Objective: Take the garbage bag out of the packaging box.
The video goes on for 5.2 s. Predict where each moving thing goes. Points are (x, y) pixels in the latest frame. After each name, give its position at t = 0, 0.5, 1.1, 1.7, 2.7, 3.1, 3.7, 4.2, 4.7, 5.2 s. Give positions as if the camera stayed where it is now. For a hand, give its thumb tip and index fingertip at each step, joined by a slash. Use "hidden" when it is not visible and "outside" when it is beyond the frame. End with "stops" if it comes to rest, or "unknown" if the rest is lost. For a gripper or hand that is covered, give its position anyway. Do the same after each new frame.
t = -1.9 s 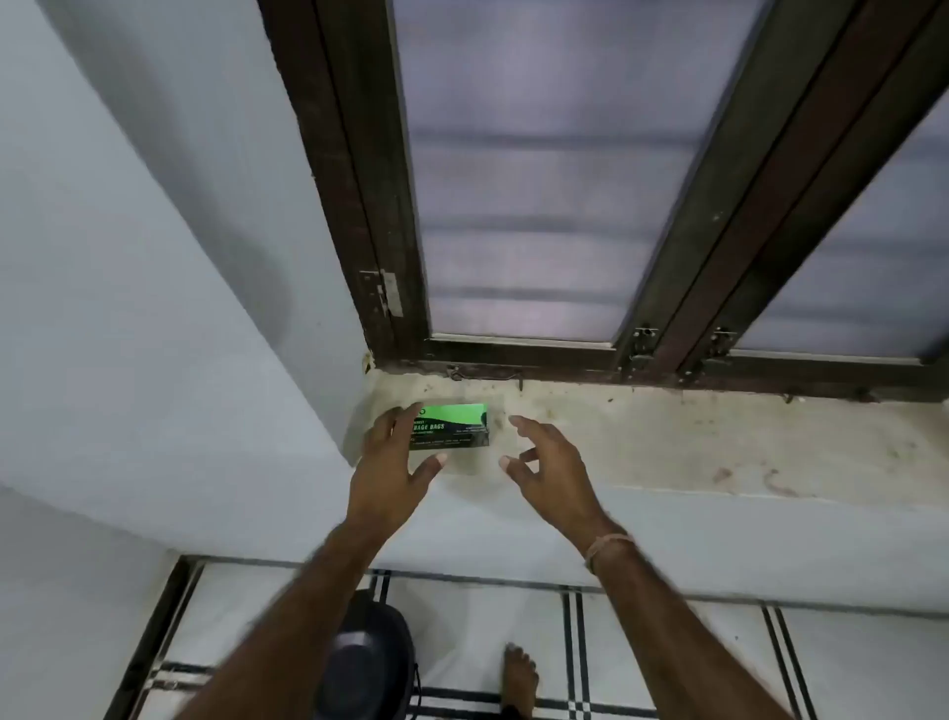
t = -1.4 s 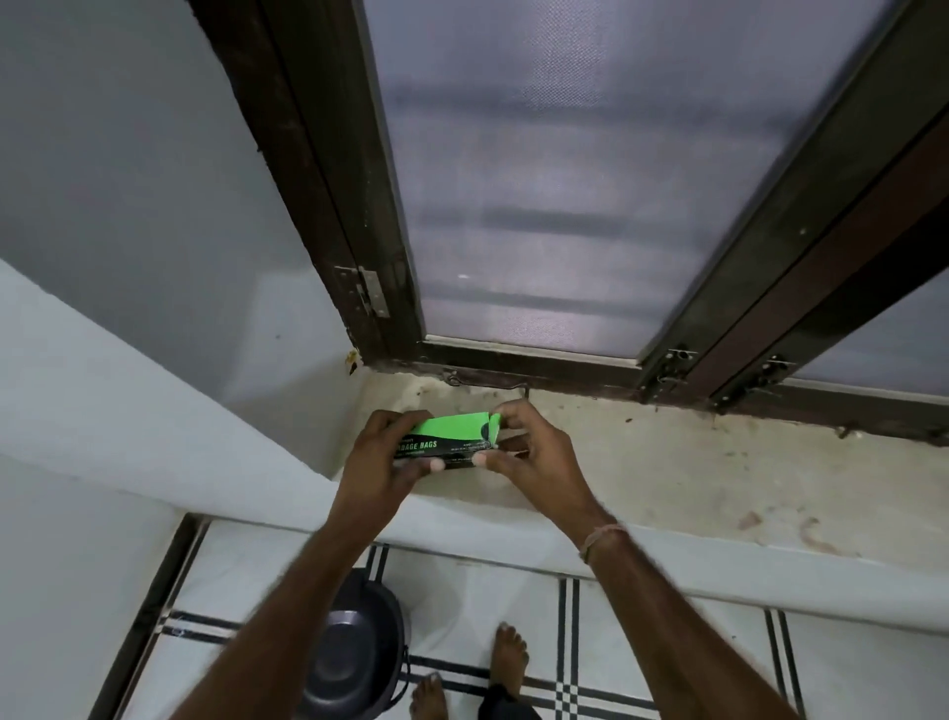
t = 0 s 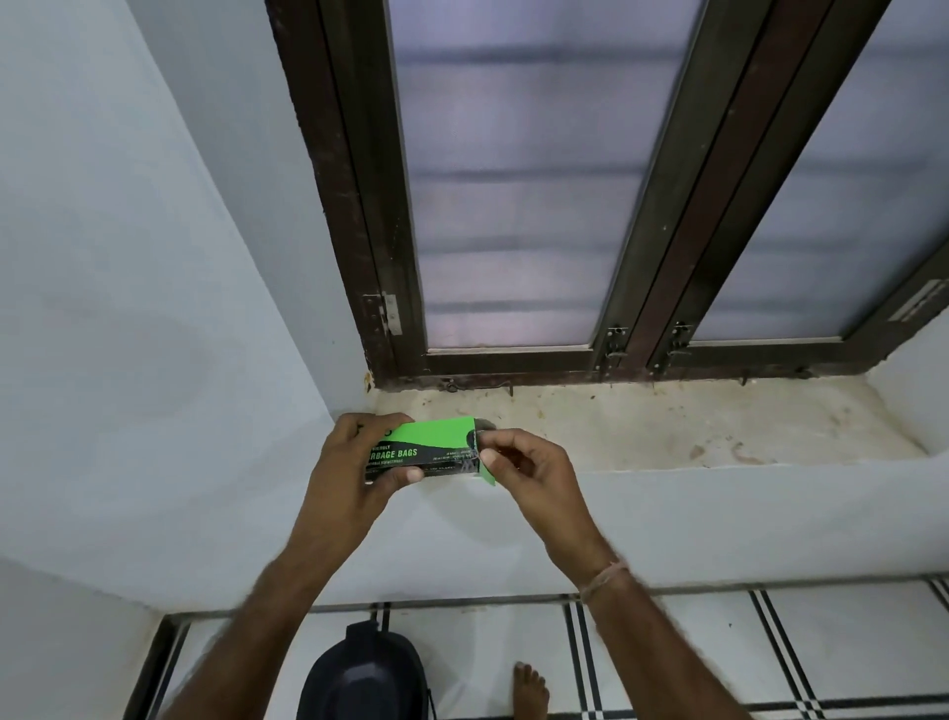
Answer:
green and black garbage bag box: (421, 448) (443, 414) (454, 424) (451, 407) stops
roll of black garbage bags: hidden (495, 445) (559, 407) (503, 405) (495, 455) (474, 450) (468, 451) (461, 443) (466, 452) (462, 451)
single black garbage bag: hidden hidden hidden hidden (529, 449) (513, 441) (505, 434) (504, 431) (509, 450) (510, 445)
left hand: (421, 467)/(407, 421) (434, 424)/(445, 371) (448, 443)/(445, 412) (498, 388)/(504, 383) (496, 408)/(507, 410) (479, 408)/(491, 412) (463, 407)/(481, 415) (456, 410)/(480, 414) (454, 413)/(483, 420) (455, 419)/(484, 424)
right hand: (485, 456)/(478, 439) (501, 430)/(486, 410) (588, 408)/(574, 406) (509, 398)/(501, 409) (521, 394)/(512, 408) (508, 393)/(499, 411) (511, 393)/(504, 415) (507, 399)/(500, 412) (491, 412)/(497, 427) (501, 407)/(498, 424)

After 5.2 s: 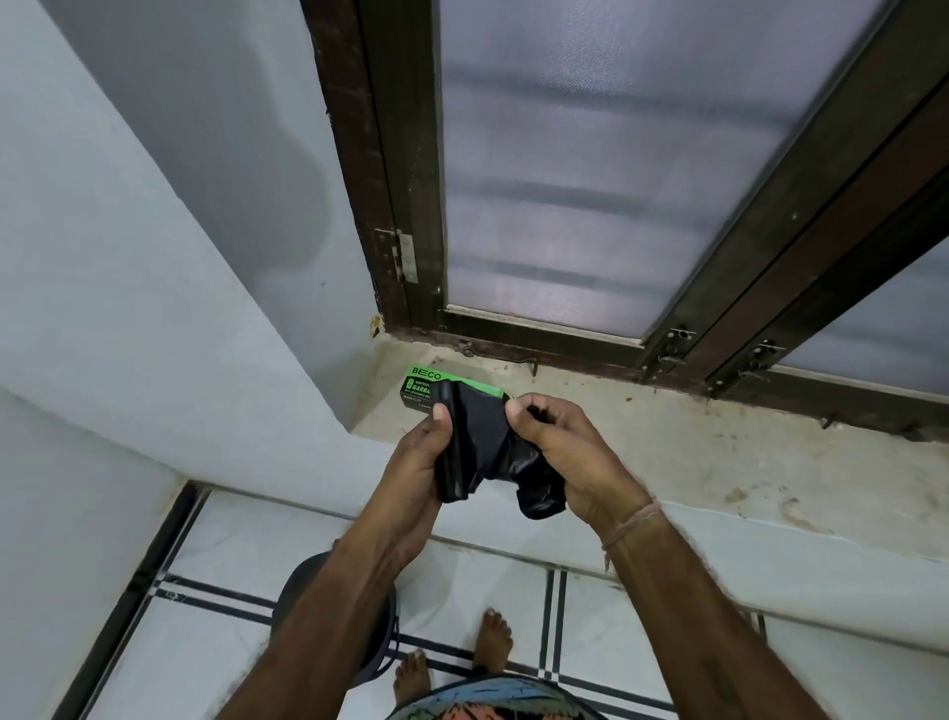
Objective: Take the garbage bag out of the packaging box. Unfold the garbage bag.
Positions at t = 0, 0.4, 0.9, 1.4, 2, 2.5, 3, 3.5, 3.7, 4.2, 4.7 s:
green and black garbage bag box: (437, 383) (437, 383) (437, 383) (437, 383) (437, 383) (437, 383) (437, 383) (462, 398) (482, 399) (493, 387) (493, 388)
roll of black garbage bags: (449, 442) (461, 447) (461, 448) (473, 449) (483, 458) (446, 444) (485, 427) (569, 399) (578, 404) (587, 389) (578, 413)
single black garbage bag: (506, 450) (512, 456) (515, 449) (534, 460) (539, 473) (561, 466) (527, 529) (583, 482) (591, 485) (607, 470) (632, 480)
left hand: (447, 406)/(484, 415) (455, 412)/(487, 415) (450, 412)/(492, 416) (461, 412)/(504, 419) (469, 412)/(510, 440) (431, 406)/(456, 426) (468, 400)/(484, 402) (475, 437)/(489, 382) (494, 418)/(489, 380) (507, 412)/(517, 358) (503, 412)/(521, 349)
right hand: (507, 403)/(498, 421) (494, 412)/(486, 424) (522, 412)/(503, 419) (523, 419)/(505, 431) (535, 413)/(505, 442) (597, 380)/(574, 413) (498, 436)/(491, 416) (592, 401)/(583, 400) (599, 406)/(593, 410) (609, 389)/(603, 388) (604, 404)/(594, 406)

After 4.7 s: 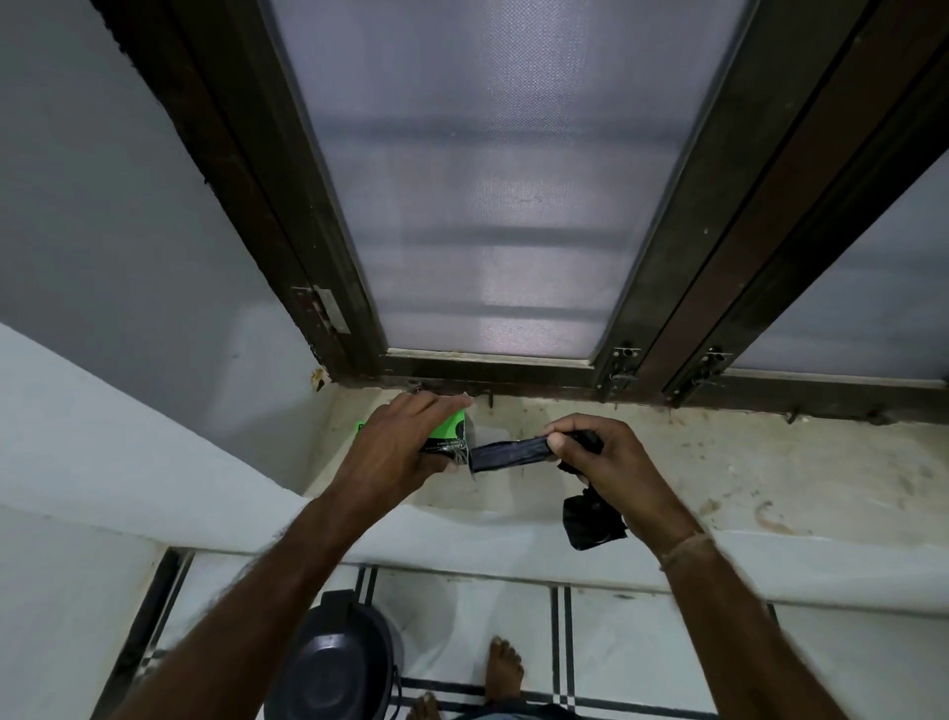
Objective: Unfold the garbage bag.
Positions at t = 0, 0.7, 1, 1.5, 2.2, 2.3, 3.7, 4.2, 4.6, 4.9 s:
green and black garbage bag box: (437, 435) (439, 443) (431, 443) (436, 448) (425, 440) (425, 441) (433, 464) (426, 442) (411, 446) (411, 446)
roll of black garbage bags: (529, 450) (489, 438) hidden hidden hidden hidden hidden hidden hidden hidden
single black garbage bag: (592, 515) (526, 511) (520, 520) (504, 513) (519, 517) (525, 514) (516, 523) (503, 513) (460, 527) (394, 588)
left hand: (454, 457)/(464, 389) (469, 471)/(467, 404) (466, 466)/(459, 410) (457, 482)/(451, 409) (439, 469)/(437, 410) (434, 468)/(434, 409) (439, 490)/(446, 431) (421, 464)/(430, 410) (442, 470)/(449, 486) (371, 534)/(380, 562)
right hand: (555, 437)/(545, 440) (504, 431)/(508, 423) (486, 452)/(495, 416) (483, 448)/(487, 451) (496, 440)/(482, 418) (506, 433)/(497, 410) (478, 457)/(486, 446) (468, 445)/(470, 435) (462, 451)/(429, 463) (380, 509)/(358, 520)

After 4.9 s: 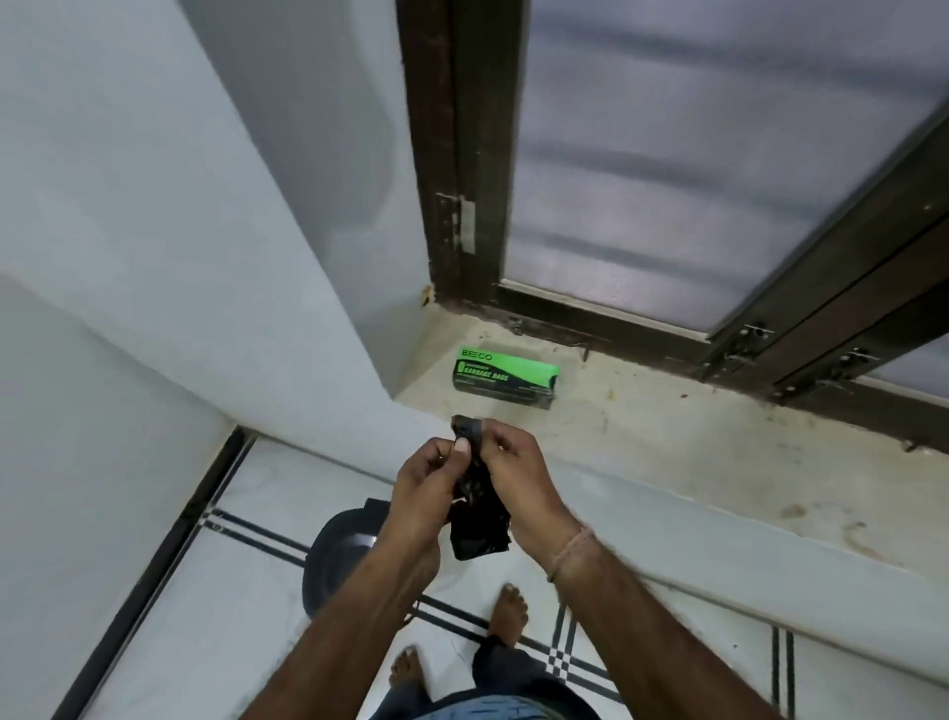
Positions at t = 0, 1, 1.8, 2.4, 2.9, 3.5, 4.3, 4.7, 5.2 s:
single black garbage bag: (477, 497) outside outside outside outside outside outside outside outside
left hand: (466, 444)/(472, 470) outside outside outside outside outside outside outside outside
right hand: (474, 425)/(451, 431) outside outside outside outside outside outside outside outside

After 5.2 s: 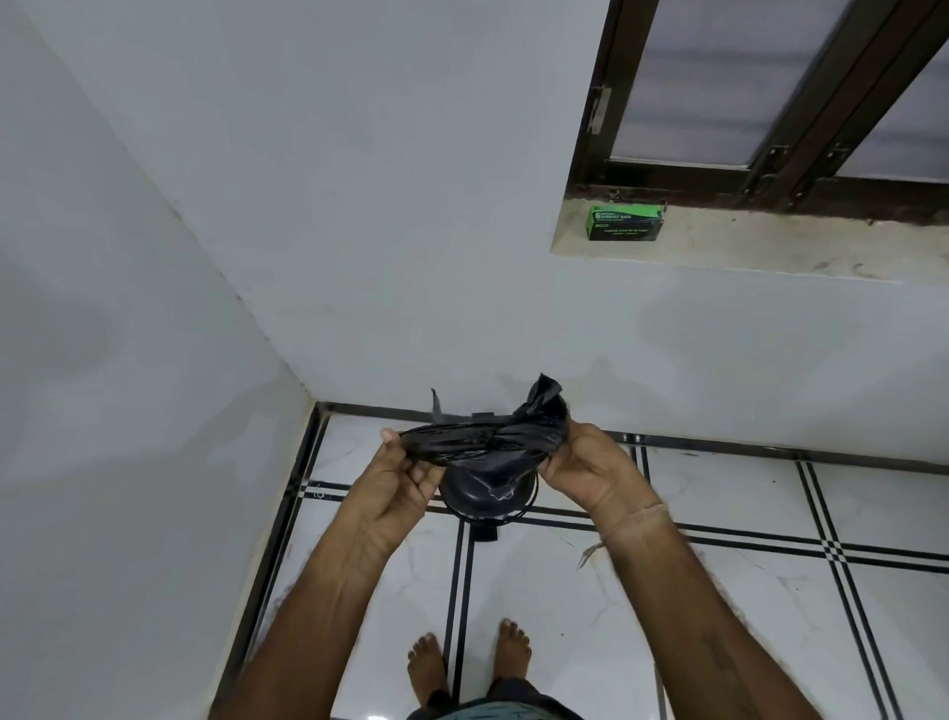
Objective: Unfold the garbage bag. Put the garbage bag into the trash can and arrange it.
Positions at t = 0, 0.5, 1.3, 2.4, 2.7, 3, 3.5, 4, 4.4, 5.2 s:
single black garbage bag: (486, 439) (487, 449) (474, 446) (424, 395) (396, 452) (386, 418) (378, 376) (460, 419) (476, 454) (484, 454)
left hand: (399, 424)/(426, 436) (430, 428)/(450, 441) (360, 415)/(370, 400) (349, 402)/(378, 405) (266, 430)/(333, 432) (257, 382)/(328, 391) (270, 342)/(327, 348) (399, 420)/(422, 431) (428, 438)/(442, 454) (451, 439)/(457, 437)
right hand: (545, 413)/(528, 410) (541, 401)/(529, 398) (575, 418)/(548, 421) (453, 390)/(457, 400) (480, 380)/(446, 420) (476, 359)/(444, 393) (463, 317)/(435, 349) (514, 403)/(495, 429) (506, 441)/(498, 458) (519, 437)/(510, 441)

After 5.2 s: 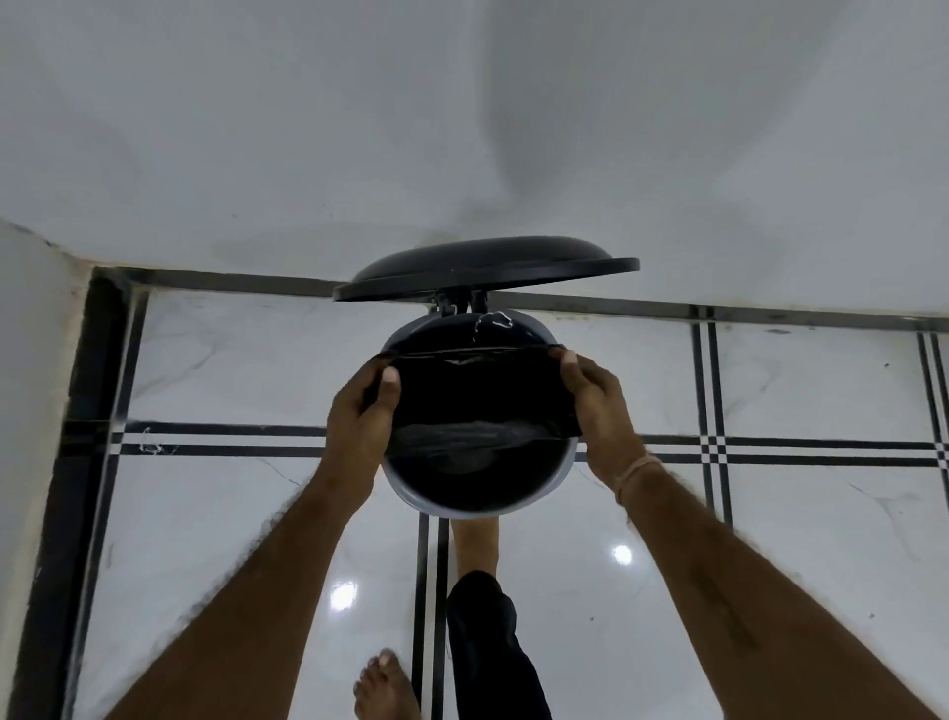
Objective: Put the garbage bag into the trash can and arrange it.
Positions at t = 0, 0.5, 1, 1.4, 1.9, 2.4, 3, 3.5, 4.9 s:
single black garbage bag: (479, 401) (473, 349) (473, 373) (473, 395) (473, 408) stops
left hand: (394, 371)/(409, 362) (396, 315)/(402, 316) (372, 350)/(387, 377) (369, 429)/(376, 435) (376, 459)/(385, 457) (384, 461)/(391, 470) (378, 444)/(388, 448) (363, 439)/(380, 446) (405, 330)/(408, 348)
right hand: (563, 353)/(536, 360) (547, 306)/(534, 309) (567, 366)/(557, 394) (579, 428)/(575, 415) (556, 484)/(537, 483) (546, 492)/(509, 489) (567, 448)/(558, 459) (583, 424)/(561, 432) (518, 308)/(516, 330)

